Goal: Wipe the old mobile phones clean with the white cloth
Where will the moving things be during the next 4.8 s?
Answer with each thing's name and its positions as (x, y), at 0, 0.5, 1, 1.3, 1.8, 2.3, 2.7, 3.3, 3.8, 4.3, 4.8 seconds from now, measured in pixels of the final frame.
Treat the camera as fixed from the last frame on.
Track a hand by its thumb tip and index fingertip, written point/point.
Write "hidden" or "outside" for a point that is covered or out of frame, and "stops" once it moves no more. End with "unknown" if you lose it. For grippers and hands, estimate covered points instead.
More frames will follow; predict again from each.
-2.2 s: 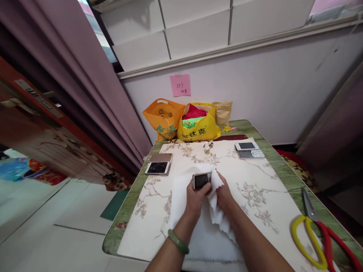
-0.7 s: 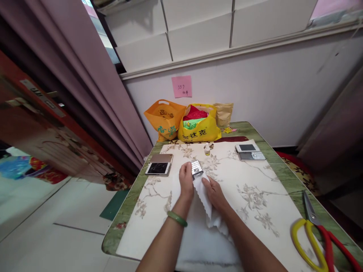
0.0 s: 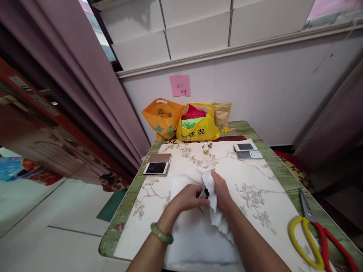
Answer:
silver keypad phone: (203, 194) (200, 168) (192, 183) (193, 187) (194, 193) (189, 189) (199, 192) (242, 155) (247, 149) (246, 150) (250, 154)
white cloth: (208, 221) (207, 217) (205, 218) (198, 218) (199, 222) (200, 226) (209, 202) stops
left hand: (210, 201)/(204, 203) (199, 169)/(201, 177) (187, 178)/(191, 178) (187, 179)/(194, 178) (192, 180)/(197, 177) (185, 184)/(190, 179) (197, 186)/(204, 187) (193, 181)/(202, 183) (195, 183)/(201, 183) (194, 184)/(200, 184) (187, 174)/(184, 171)
right hand: (213, 170)/(208, 175) (204, 176)/(200, 174) (222, 173)/(211, 174) (196, 187)/(193, 177) (198, 175)/(199, 165) (208, 177)/(207, 169) (207, 186)/(206, 187) (251, 155)/(253, 158) (257, 149)/(260, 152) (256, 149)/(259, 154) (226, 164)/(228, 170)

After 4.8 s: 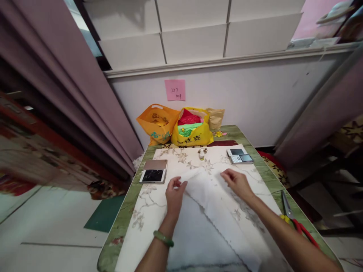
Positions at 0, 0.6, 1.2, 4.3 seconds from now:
white cloth: (207, 225) (206, 216) stops
white smartphone with gold back: (153, 176) (153, 179) (158, 177) (151, 200)
left hand: (187, 183)/(183, 180) (166, 186)/(165, 173) (153, 187)/(161, 172) (152, 186)/(156, 174)
right hand: (223, 173)/(225, 177) (216, 172)/(216, 169) (226, 175)/(231, 169) (226, 179)/(228, 183)

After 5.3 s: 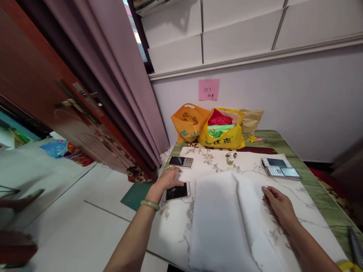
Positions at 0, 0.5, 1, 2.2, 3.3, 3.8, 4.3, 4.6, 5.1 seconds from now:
white cloth: (231, 221) (234, 224) (246, 225) (239, 224) (241, 240) (233, 234) (238, 235) (238, 235) (238, 232)
white smartphone with gold back: (177, 191) (183, 187) (238, 196) (244, 208) stops
left hand: (182, 184)/(182, 172) (184, 195)/(185, 181) (236, 206)/(235, 191) (208, 172)/(204, 165) (224, 210)/(227, 208) (209, 195)/(207, 183) (237, 238)/(243, 233) (223, 227)/(225, 211) (207, 216)/(215, 201)
right hand: (262, 188)/(263, 190) (267, 179)/(269, 184) (265, 162)/(264, 164) (261, 168)/(259, 168) (254, 203)/(252, 203) (212, 197)/(216, 180) (221, 184)/(221, 177) (240, 194)/(237, 179) (245, 200)/(246, 191)

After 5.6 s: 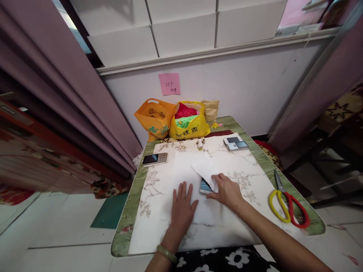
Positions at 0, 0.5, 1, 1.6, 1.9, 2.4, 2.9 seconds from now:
white smartphone with gold back: (206, 186) (206, 186) (206, 186) (200, 171) (208, 166) (192, 170) (185, 175)
left hand: (194, 199)/(191, 185) (205, 204)/(199, 193) (197, 196)/(197, 182) (205, 183)/(201, 177) (210, 172)/(211, 177) (183, 175)/(188, 172) (183, 178)/(190, 173)
right hand: (210, 192)/(214, 178) (224, 172)/(224, 173) (218, 175)/(216, 176) (211, 179)/(213, 183) (212, 179)/(214, 180) (216, 163)/(219, 165) (215, 154)/(218, 154)

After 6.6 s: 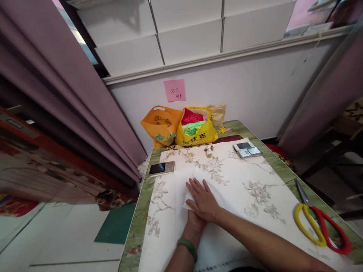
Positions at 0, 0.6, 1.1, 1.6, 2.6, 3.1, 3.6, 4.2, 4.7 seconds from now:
white cloth: (211, 223) (214, 224) (211, 223) (213, 220) (216, 223) (217, 221) (217, 218) (217, 220) (214, 225)
white smartphone with gold back: hidden (203, 197) (201, 201) (198, 206) (202, 195) (204, 193) (201, 192) (206, 196) (195, 189)
right hand: (188, 201)/(187, 184) (207, 169)/(204, 169) (197, 190)/(196, 179) (193, 194)/(192, 179) (206, 173)/(203, 170) unknown

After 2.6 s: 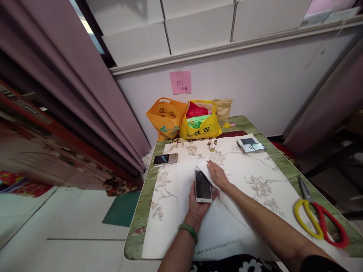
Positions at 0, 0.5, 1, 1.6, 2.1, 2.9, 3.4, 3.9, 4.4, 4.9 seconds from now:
white smartphone with gold back: (203, 185) (205, 184) (202, 183) (208, 187) (197, 180) (200, 186) (203, 188) (201, 187) (201, 187) (202, 190)

